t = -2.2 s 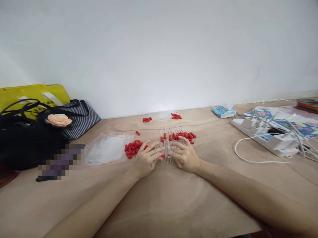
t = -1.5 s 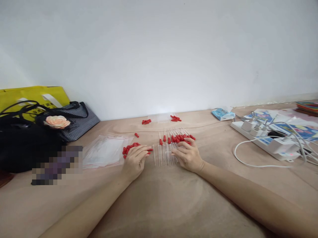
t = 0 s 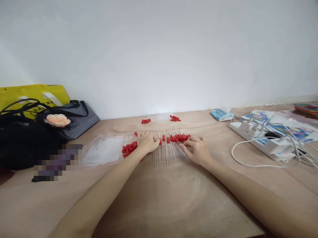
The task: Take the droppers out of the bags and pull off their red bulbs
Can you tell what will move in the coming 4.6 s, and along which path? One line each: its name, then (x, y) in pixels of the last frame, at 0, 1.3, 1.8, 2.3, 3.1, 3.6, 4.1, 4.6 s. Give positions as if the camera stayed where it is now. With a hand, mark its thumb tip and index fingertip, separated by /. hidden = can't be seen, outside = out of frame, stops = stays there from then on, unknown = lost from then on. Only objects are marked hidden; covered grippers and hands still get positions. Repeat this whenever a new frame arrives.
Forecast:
red rubber bulb: (160, 142) (161, 157) (162, 159) (162, 162) (136, 152) hidden hidden hidden
clear glass dropper tube: (159, 136) (168, 157) (168, 159) (168, 162) (181, 139) (186, 147) hidden hidden
red rubber bulb: (163, 138) (163, 138) (163, 138) (163, 138) (163, 138) (163, 138) (163, 138) (159, 144)
left hand: (160, 140)/(155, 144) (158, 160)/(157, 164) (162, 160)/(164, 157) (160, 161)/(161, 163) (138, 154)/(142, 148) (142, 158)/(142, 153) (147, 150)/(146, 152) (167, 137)/(162, 139)
right hand: (182, 145)/(184, 148) (170, 158)/(166, 154) (170, 159)/(166, 157) (171, 161)/(168, 161) (186, 143)/(182, 141) (188, 144)/(186, 146) (176, 157)/(178, 148) (186, 143)/(191, 151)

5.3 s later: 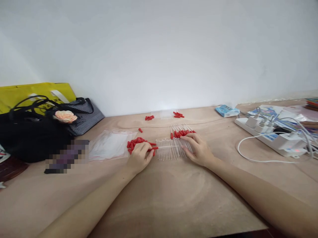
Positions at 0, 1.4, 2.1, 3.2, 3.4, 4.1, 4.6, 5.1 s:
red rubber bulb: (155, 148) (163, 156) (135, 148) hidden hidden hidden hidden hidden
clear glass dropper tube: (165, 147) (169, 155) (177, 135) hidden hidden hidden hidden hidden
red rubber bulb: (172, 136) (172, 136) (172, 136) (172, 136) (172, 136) (162, 129) (162, 149) (165, 153)
clear glass dropper tube: (171, 130) (171, 130) (171, 130) (171, 130) (171, 130) (162, 121) (173, 148) (171, 153)
left hand: (152, 150)/(152, 151) (161, 156)/(162, 158) (137, 150)/(138, 148) (159, 141)/(158, 141) (169, 135)/(166, 137) (163, 128)/(161, 131) (160, 150)/(162, 149) (166, 155)/(167, 151)
right hand: (184, 147)/(181, 138) (174, 155)/(170, 155) (183, 140)/(179, 138) (181, 143)/(181, 145) (187, 148)/(195, 148) (186, 160)/(195, 152) (178, 152)/(176, 137) (172, 153)/(171, 152)

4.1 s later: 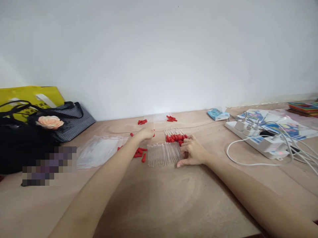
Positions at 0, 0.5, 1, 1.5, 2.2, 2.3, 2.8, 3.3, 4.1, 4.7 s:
red rubber bulb: (154, 135) (151, 157) (155, 161) (156, 164) (125, 158) (126, 158) hidden hidden hidden hidden
clear glass dropper tube: (154, 127) (163, 155) (161, 160) (161, 163) (170, 140) (174, 142) (174, 150) hidden hidden hidden
red rubber bulb: hidden hidden hidden hidden hidden hidden hidden hidden (182, 139) (154, 153)
left hand: (155, 133)/(153, 137) (150, 158)/(152, 155) (156, 162)/(158, 157) (155, 163)/(158, 164) (127, 159)/(130, 155) (127, 161)/(128, 159) (126, 160)/(123, 159) (131, 152)/(130, 152) (149, 164)/(150, 166) (156, 147)/(157, 150)
right hand: (177, 167)/(187, 158) (168, 159)/(167, 144) (163, 159)/(162, 159) (164, 162)/(162, 162) (177, 145)/(173, 142) (178, 145)/(174, 143) (176, 150)/(172, 148) (178, 145)/(176, 145) (179, 138)/(178, 138) (168, 158)/(162, 153)

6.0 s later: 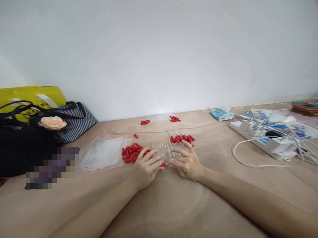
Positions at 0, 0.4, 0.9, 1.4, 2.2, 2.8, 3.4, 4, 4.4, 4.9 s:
red rubber bulb: (163, 165) (160, 165) (128, 143) (128, 154) hidden hidden hidden hidden hidden hidden
clear glass dropper tube: (169, 165) (169, 164) (181, 139) (183, 149) hidden hidden hidden hidden hidden hidden
red rubber bulb: hidden hidden hidden hidden hidden (183, 139) (164, 153) (160, 160) (161, 161) (161, 166)
clear glass dropper tube: hidden hidden hidden hidden hidden hidden (156, 143) (168, 159) (167, 161) (168, 165)
left hand: (163, 165)/(165, 163) (157, 163)/(161, 164) (128, 146)/(131, 139) (137, 152)/(134, 151) (143, 155)/(143, 153) (144, 155)/(145, 155) (165, 154)/(165, 151) (159, 161)/(162, 159) (162, 164)/(164, 158) (160, 165)/(163, 166)
right hand: (172, 163)/(169, 163) (173, 162)/(171, 163) (187, 144)/(182, 141) (185, 149)/(181, 147) (184, 146)/(183, 143) (181, 139)/(183, 140) (167, 157)/(166, 156) (169, 161)/(165, 156) (170, 160)/(164, 160) (172, 163)/(168, 164)

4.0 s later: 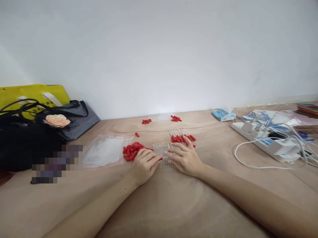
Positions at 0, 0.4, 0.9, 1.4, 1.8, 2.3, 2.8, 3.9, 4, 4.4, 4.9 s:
red rubber bulb: (160, 159) (161, 160) (162, 165) (160, 167) (138, 152) (140, 157) hidden hidden hidden hidden hidden
clear glass dropper tube: (168, 158) (167, 160) (168, 164) (166, 165) (178, 145) (188, 150) hidden hidden hidden hidden hidden
red rubber bulb: hidden hidden hidden hidden hidden hidden hidden (177, 140) (177, 140) (170, 147) (157, 158)
clear glass dropper tube: hidden hidden hidden hidden hidden hidden hidden hidden hidden (165, 137) (169, 153)
left hand: (159, 160)/(163, 158) (163, 163)/(164, 157) (161, 164)/(163, 165) (158, 166)/(162, 168) (135, 155)/(140, 151) (144, 158)/(142, 159) (145, 160)/(144, 156) (147, 160)/(146, 160) (147, 159)/(146, 160) (161, 153)/(164, 152) (161, 157)/(158, 158)
right hand: (169, 161)/(166, 155) (171, 159)/(165, 159) (172, 162)/(169, 163) (172, 163)/(169, 164) (183, 147)/(178, 144) (189, 147)/(185, 145) (180, 153)/(180, 149) (178, 137)/(181, 138) (180, 135)/(182, 137) (171, 145)/(172, 151) (175, 155)/(177, 152)

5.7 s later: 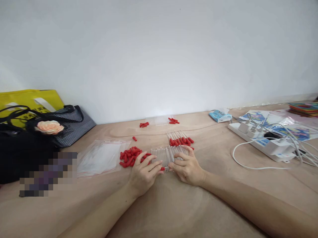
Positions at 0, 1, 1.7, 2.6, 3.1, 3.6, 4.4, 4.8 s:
red rubber bulb: (162, 169) (132, 141) (142, 145) (139, 141) stops
clear glass dropper tube: (168, 169) (182, 151) hidden hidden hidden hidden hidden hidden
glass dropper with red bulb: hidden hidden hidden (171, 142) (166, 143) (164, 139) (166, 167) (165, 169)
left hand: (163, 169)/(164, 168) (135, 143)/(134, 142) (145, 145)/(141, 147) (171, 138)/(170, 141) (167, 140)/(166, 145) (166, 137)/(165, 141) (162, 168)/(163, 167) (163, 170)/(164, 168)
right hand: (172, 167)/(167, 167) (183, 151)/(179, 149) (176, 161)/(177, 153) (184, 148)/(185, 153) (181, 174)/(176, 156) (180, 171)/(176, 155) (170, 168)/(168, 165) (173, 168)/(168, 167)

